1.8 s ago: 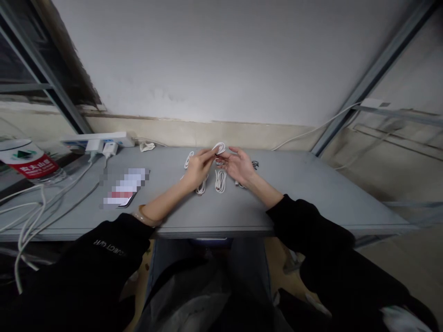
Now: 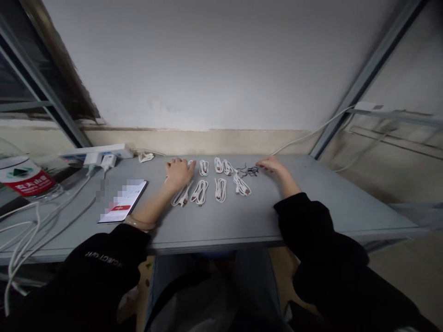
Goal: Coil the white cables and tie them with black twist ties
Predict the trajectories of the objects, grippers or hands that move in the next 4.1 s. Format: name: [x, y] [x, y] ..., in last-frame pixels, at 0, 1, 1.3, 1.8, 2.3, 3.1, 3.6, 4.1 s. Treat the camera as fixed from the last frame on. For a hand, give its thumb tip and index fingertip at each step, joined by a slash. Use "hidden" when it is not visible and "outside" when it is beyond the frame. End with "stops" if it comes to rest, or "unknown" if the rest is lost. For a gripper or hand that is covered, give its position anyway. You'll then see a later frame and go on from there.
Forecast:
coiled white cable: [191, 164] [192, 166] [187, 152] [183, 147] [193, 156] [196, 158] stops
black twist tie: hidden hidden hidden hidden hidden [257, 157] [247, 146] [217, 160]
left hand: [194, 162]/[187, 166] [194, 169]/[187, 168] [187, 155]/[184, 153] [188, 148]/[187, 144] [206, 153]/[199, 159] [209, 150]/[205, 162] [213, 154]/[214, 162] [214, 158]/[212, 158]
right hand: [256, 164]/[259, 166] [250, 173]/[252, 174] [251, 164]/[253, 166] [252, 159]/[253, 161] [256, 153]/[258, 155] [259, 149]/[260, 154] [248, 146]/[248, 148] [218, 169]/[215, 171]

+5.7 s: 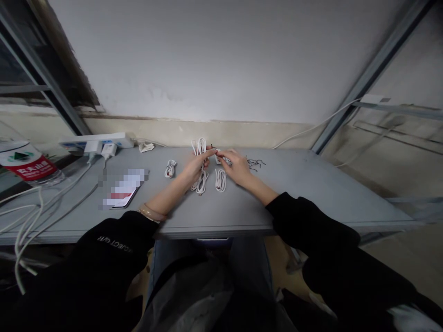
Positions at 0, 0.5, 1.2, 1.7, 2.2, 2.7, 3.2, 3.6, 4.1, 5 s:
coiled white cable: [201, 148] [200, 147] [215, 153] [217, 150] [216, 155] [212, 158] [214, 156] [218, 154] stops
left hand: [216, 151]/[213, 148] [212, 149]/[210, 152] [217, 159]/[218, 160] [217, 146]/[214, 164] [217, 145]/[216, 160] [211, 151]/[205, 165] [215, 143]/[215, 164] [223, 147]/[220, 160] [221, 156]/[223, 154] [220, 153]/[218, 150]
right hand: [220, 158]/[213, 156] [224, 152]/[217, 150] [214, 158]/[214, 158] [215, 156]/[220, 157] [213, 158]/[215, 153] [213, 159]/[215, 159] [220, 154]/[221, 161] [220, 152]/[223, 158] [221, 148]/[224, 155] [216, 157]/[220, 162]

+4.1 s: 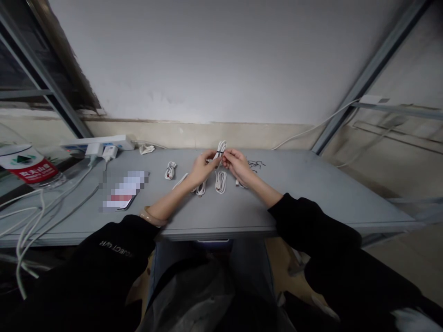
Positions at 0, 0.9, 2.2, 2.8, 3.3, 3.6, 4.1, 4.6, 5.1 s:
coiled white cable: [220, 153] [218, 155] [227, 156] [224, 153] [225, 151] [226, 150] [224, 150] [215, 150] [192, 151]
black twist tie: [220, 152] hidden hidden [223, 147] [226, 150] [226, 149] [224, 150] [215, 149] [192, 150]
left hand: [221, 157]/[223, 156] [220, 155]/[218, 151] [222, 154]/[225, 154] [227, 159]/[228, 153] [222, 163]/[225, 153] [222, 166]/[226, 151] [225, 160]/[226, 154] [214, 158]/[216, 152] [193, 155]/[195, 160]
right hand: [221, 149]/[224, 156] [216, 159]/[219, 163] [222, 150]/[225, 155] [225, 148]/[226, 153] [225, 151]/[223, 157] [223, 149]/[223, 158] [221, 152]/[220, 160] [226, 149]/[222, 157] [230, 151]/[229, 162]

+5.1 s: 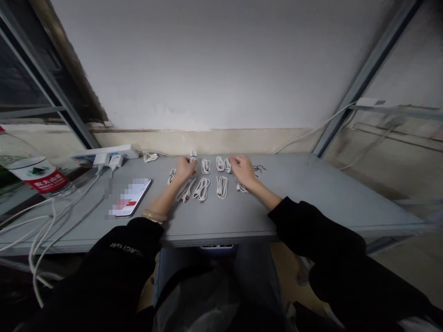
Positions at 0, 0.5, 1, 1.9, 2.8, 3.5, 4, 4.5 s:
coiled white cable: [193, 158] [193, 166] stops
coiled white cable: [206, 167] [206, 167] [206, 167] [206, 167] [206, 165] [233, 156] [218, 170] [200, 158]
black twist tie: [193, 157] hidden hidden hidden hidden [192, 166] stops
left hand: [195, 162]/[197, 167] [194, 168]/[193, 173] [196, 167]/[191, 166] [209, 175]/[212, 170] [204, 172]/[206, 173] [224, 170]/[226, 169] [233, 174]/[232, 162] [212, 150]/[218, 163]
right hand: [231, 157]/[230, 168] [234, 158]/[233, 168] [236, 158]/[234, 169] [233, 160]/[232, 170] [232, 160]/[231, 171] [225, 152]/[223, 156] [215, 173]/[214, 175] [230, 161]/[232, 162]

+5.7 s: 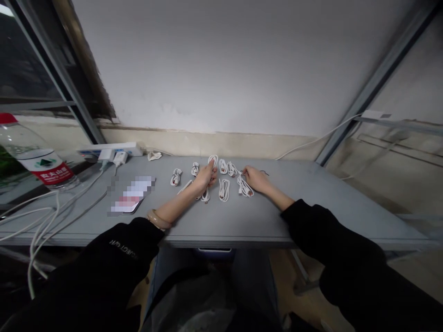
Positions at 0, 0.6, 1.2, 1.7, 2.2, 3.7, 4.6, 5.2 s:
coiled white cable: [213, 163] [216, 163] [227, 173] [226, 171] [229, 172] [229, 173] [227, 166] [226, 164]
black twist tie: [241, 172] [250, 163] [228, 173] [226, 171] hidden [230, 171] [227, 165] [225, 164]
left hand: [216, 155]/[214, 170] [228, 167]/[216, 175] [234, 179]/[233, 179] [232, 172]/[230, 181] [225, 176]/[225, 174] [231, 171]/[234, 173] [230, 169]/[231, 168] [226, 166]/[227, 163]
right hand: [247, 174]/[243, 173] [249, 157]/[246, 156] [230, 174]/[224, 173] [231, 175]/[230, 167] [224, 176]/[227, 169] [229, 172]/[229, 166] [230, 174]/[227, 174] [229, 169]/[226, 173]

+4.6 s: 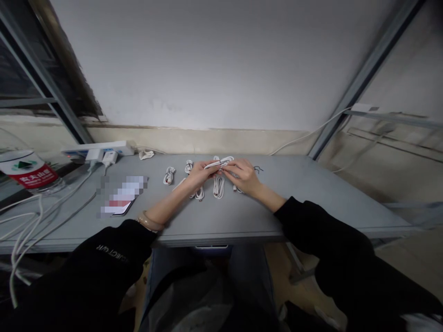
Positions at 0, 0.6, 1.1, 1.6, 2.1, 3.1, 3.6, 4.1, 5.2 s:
left hand: [223, 166]/[224, 165] [219, 163]/[220, 160] [223, 164]/[222, 162] [219, 162]/[219, 160] [220, 161]/[218, 159] [217, 165]/[222, 161] [215, 170]/[226, 165] [221, 174]/[229, 162] [222, 165]/[219, 172]

